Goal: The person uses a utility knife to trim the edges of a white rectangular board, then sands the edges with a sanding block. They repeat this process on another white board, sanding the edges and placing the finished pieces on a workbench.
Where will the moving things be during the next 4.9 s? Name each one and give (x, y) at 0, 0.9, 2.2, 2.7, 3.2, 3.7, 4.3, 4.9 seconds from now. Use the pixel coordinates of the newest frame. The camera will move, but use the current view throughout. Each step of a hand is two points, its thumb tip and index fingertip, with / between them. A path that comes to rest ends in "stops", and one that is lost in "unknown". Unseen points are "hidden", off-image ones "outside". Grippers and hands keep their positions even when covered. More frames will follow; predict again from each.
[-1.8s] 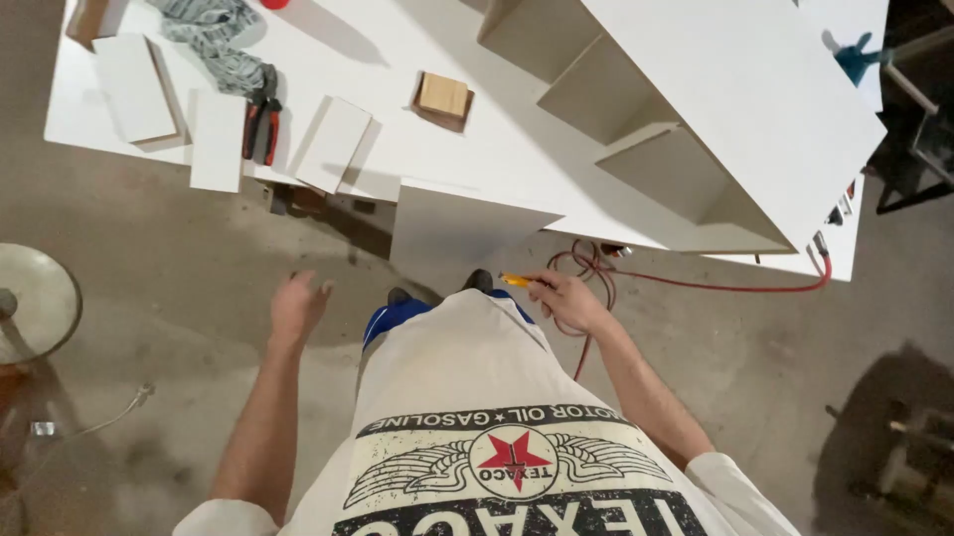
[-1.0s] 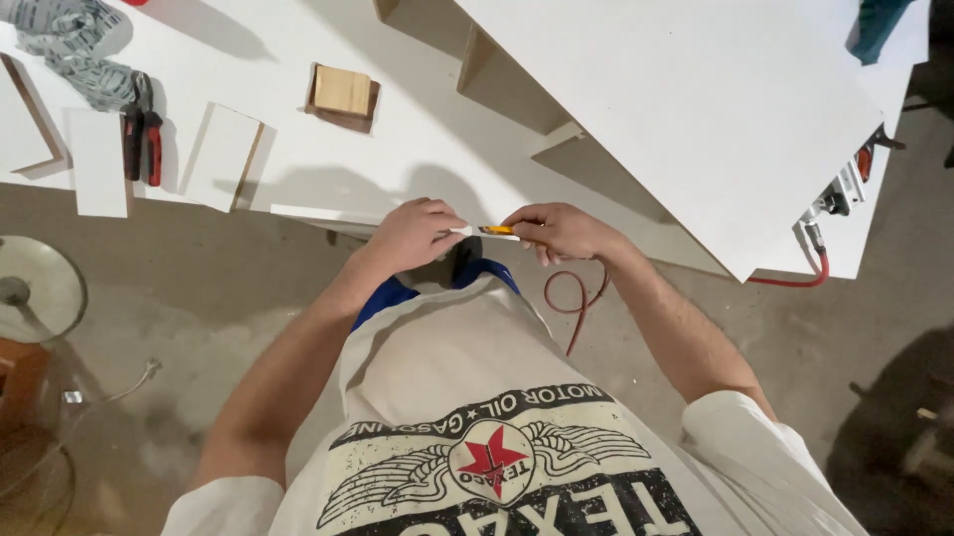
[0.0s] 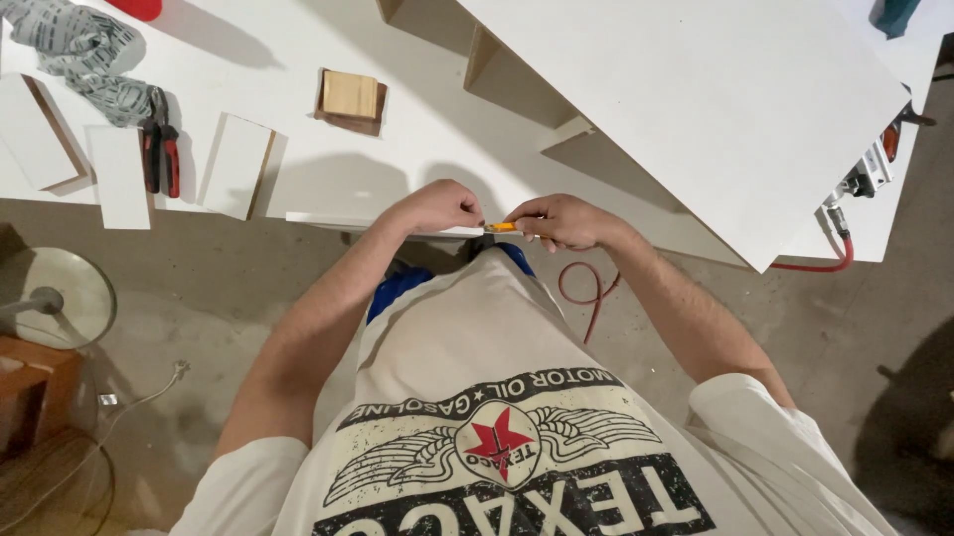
yellow utility knife: (505, 226) (505, 228) (503, 227) (498, 227) (493, 224) (487, 223) (484, 218) (479, 216)
left hand: (484, 220)/(475, 230) (484, 226)/(473, 222) (458, 243)/(458, 230) (457, 234)/(456, 229) (455, 233)/(451, 228) (455, 234)/(449, 225) (397, 225)/(383, 198) (324, 233)/(301, 212)
right hand: (519, 225)/(510, 225) (520, 225)/(514, 228) (519, 225)/(509, 227) (511, 226)/(502, 228) (505, 221)/(498, 225) (498, 219)/(495, 222) (494, 213)/(492, 216) (491, 212)/(489, 217)

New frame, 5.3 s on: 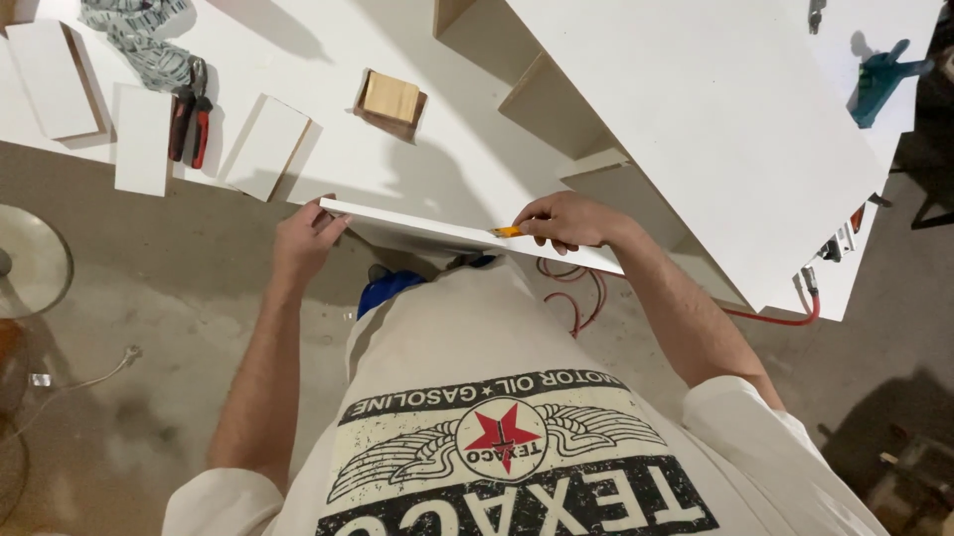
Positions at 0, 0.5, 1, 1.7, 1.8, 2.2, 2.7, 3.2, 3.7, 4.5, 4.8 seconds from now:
yellow utility knife: (511, 231) (499, 232) (480, 231) (468, 229) (464, 228) (468, 224) (447, 226) (440, 224) (430, 222) (419, 220) (412, 216)
right hand: (525, 227)/(518, 233) (509, 228)/(505, 232) (490, 227)/(487, 232) (473, 225)/(472, 229) (466, 224)/(466, 230) (472, 220)/(474, 226) (437, 220)/(443, 228) (434, 218)/(438, 224) (418, 215)/(425, 223) (409, 212)/(415, 220) (396, 208)/(403, 215)

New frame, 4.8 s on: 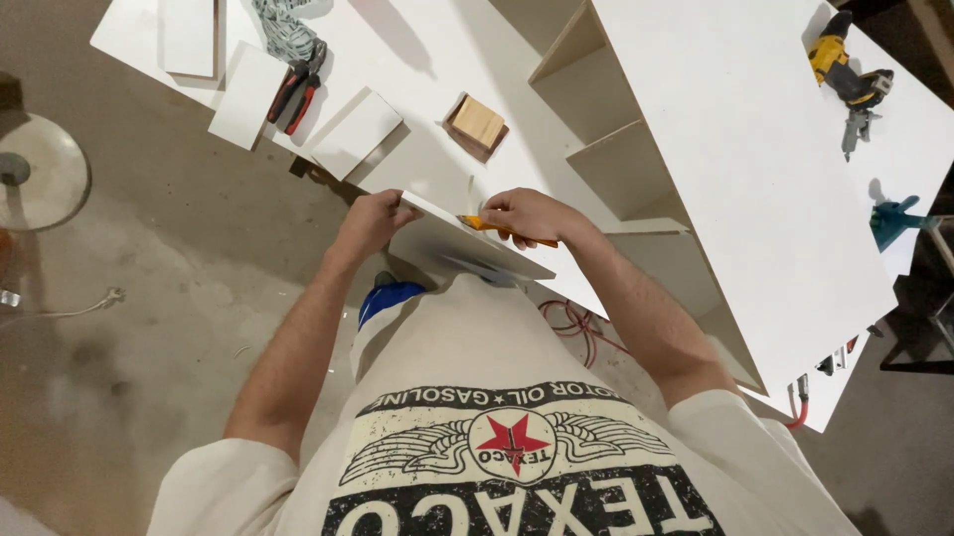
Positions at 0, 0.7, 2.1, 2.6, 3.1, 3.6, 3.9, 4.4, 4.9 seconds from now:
yellow utility knife: (493, 226) (481, 218) (458, 205) (452, 202) (469, 188) (578, 216) (592, 284) (598, 265) (448, 69)
left hand: (422, 215)/(411, 204) (423, 214)/(412, 203) (417, 214)/(411, 204) (419, 212)/(411, 203) (415, 219)/(408, 193) (441, 147)/(440, 149) (489, 141)/(485, 135) (443, 126)/(438, 115) (323, 175)/(319, 168)
right hand: (484, 215)/(483, 224) (469, 206)/(469, 216) (436, 193)/(439, 204) (430, 188)/(431, 199) (453, 175)/(452, 181) (560, 227)/(570, 213) (573, 288)/(579, 286) (593, 272)/(588, 266) (455, 83)/(460, 78)

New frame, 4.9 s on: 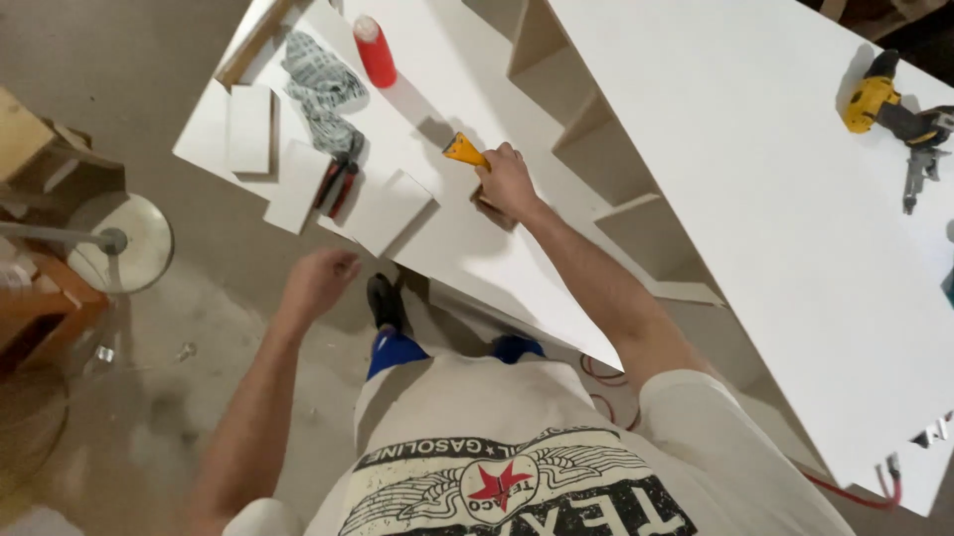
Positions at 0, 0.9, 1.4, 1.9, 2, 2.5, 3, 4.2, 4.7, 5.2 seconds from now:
yellow utility knife: (471, 155) (421, 103) stops
wooden sanding block with sandpaper: (495, 205) (460, 214) (331, 372) (280, 361) (270, 333) (278, 280) (416, 308) (453, 273) (482, 286) (551, 317)
left hand: (357, 265)/(354, 257) (300, 246)/(313, 245) (302, 383)/(335, 369) (248, 365)/(252, 366) (233, 346)/(253, 356) (263, 267)/(295, 280) (428, 290)/(469, 268) (449, 276)/(461, 273) (455, 256)/(457, 265) (455, 243)/(452, 264)
right hand: (477, 167)/(483, 161) (450, 207)/(461, 184) (281, 406)/(316, 382) (231, 376)/(251, 362) (204, 335)/(233, 317) (240, 261)/(270, 255) (402, 293)/(421, 302) (444, 262)/(446, 263) (474, 277)/(483, 280) (531, 303)/(543, 305)

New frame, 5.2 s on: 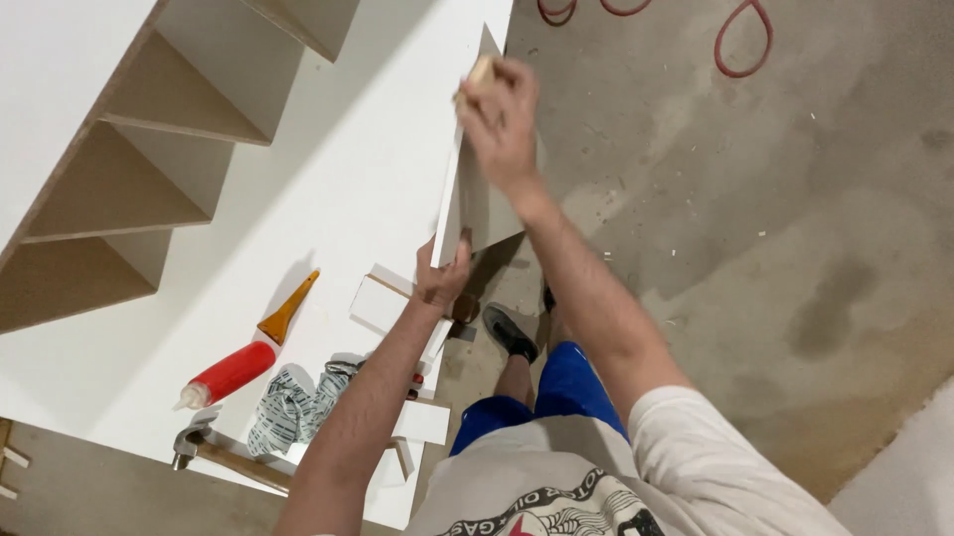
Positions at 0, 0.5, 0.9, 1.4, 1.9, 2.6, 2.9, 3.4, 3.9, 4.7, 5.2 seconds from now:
wooden sanding block with sandpaper: (479, 85) (488, 51) (475, 77) (477, 86) (463, 146) (462, 207) (468, 114) (486, 38) (455, 210) (409, 330) (381, 208)
left hand: (435, 234)/(462, 230) (440, 232)/(460, 230) (439, 229)/(456, 229) (438, 232)/(446, 224) (469, 246)/(464, 235) (437, 229)/(446, 221) (439, 233)/(451, 224) (438, 235)/(459, 231) (478, 246)/(476, 242) (520, 281)/(505, 257) (450, 404)/(436, 377)
right hand: (461, 121)/(458, 103) (469, 79)/(469, 63) (465, 96)/(466, 82) (459, 115)/(465, 96) (442, 189)/(444, 168) (442, 250)/(441, 238) (451, 154)/(449, 141) (468, 76)/(466, 61) (438, 229)/(439, 217) (392, 359)/(379, 346) (339, 257)/(319, 240)

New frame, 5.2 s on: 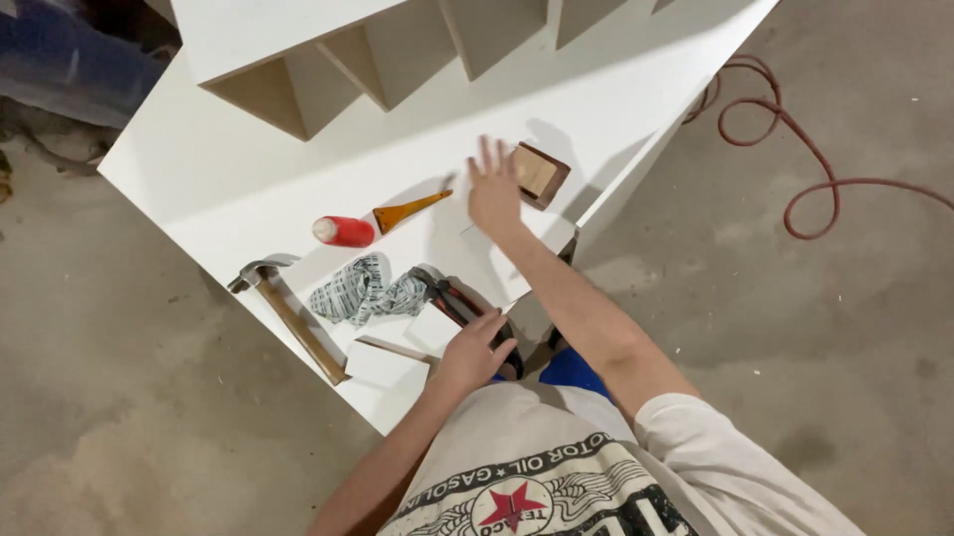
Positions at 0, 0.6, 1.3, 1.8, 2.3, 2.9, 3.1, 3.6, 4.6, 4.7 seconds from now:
yellow utility knife: (407, 210) (460, 286) (571, 250) (575, 238) (612, 194) (653, 153) (672, 130) (685, 120) (662, 321) (655, 319)
left hand: (514, 342)/(505, 318) (442, 277)/(431, 265) (569, 207)/(578, 198) (576, 209)/(582, 199) (580, 216)/(583, 200) (578, 218)/(580, 202) (578, 219)/(583, 204) (587, 220)/(582, 198) (675, 132)/(695, 77) (639, 185)/(656, 134)
right hand: (476, 190)/(469, 169) (474, 296)/(465, 269) (579, 265)/(593, 243) (584, 251)/(599, 230) (626, 206)/(636, 186) (680, 151)/(685, 135) (699, 126)/(706, 105) (713, 117)/(722, 100) (674, 320)/(674, 301) (666, 323)/(669, 304)

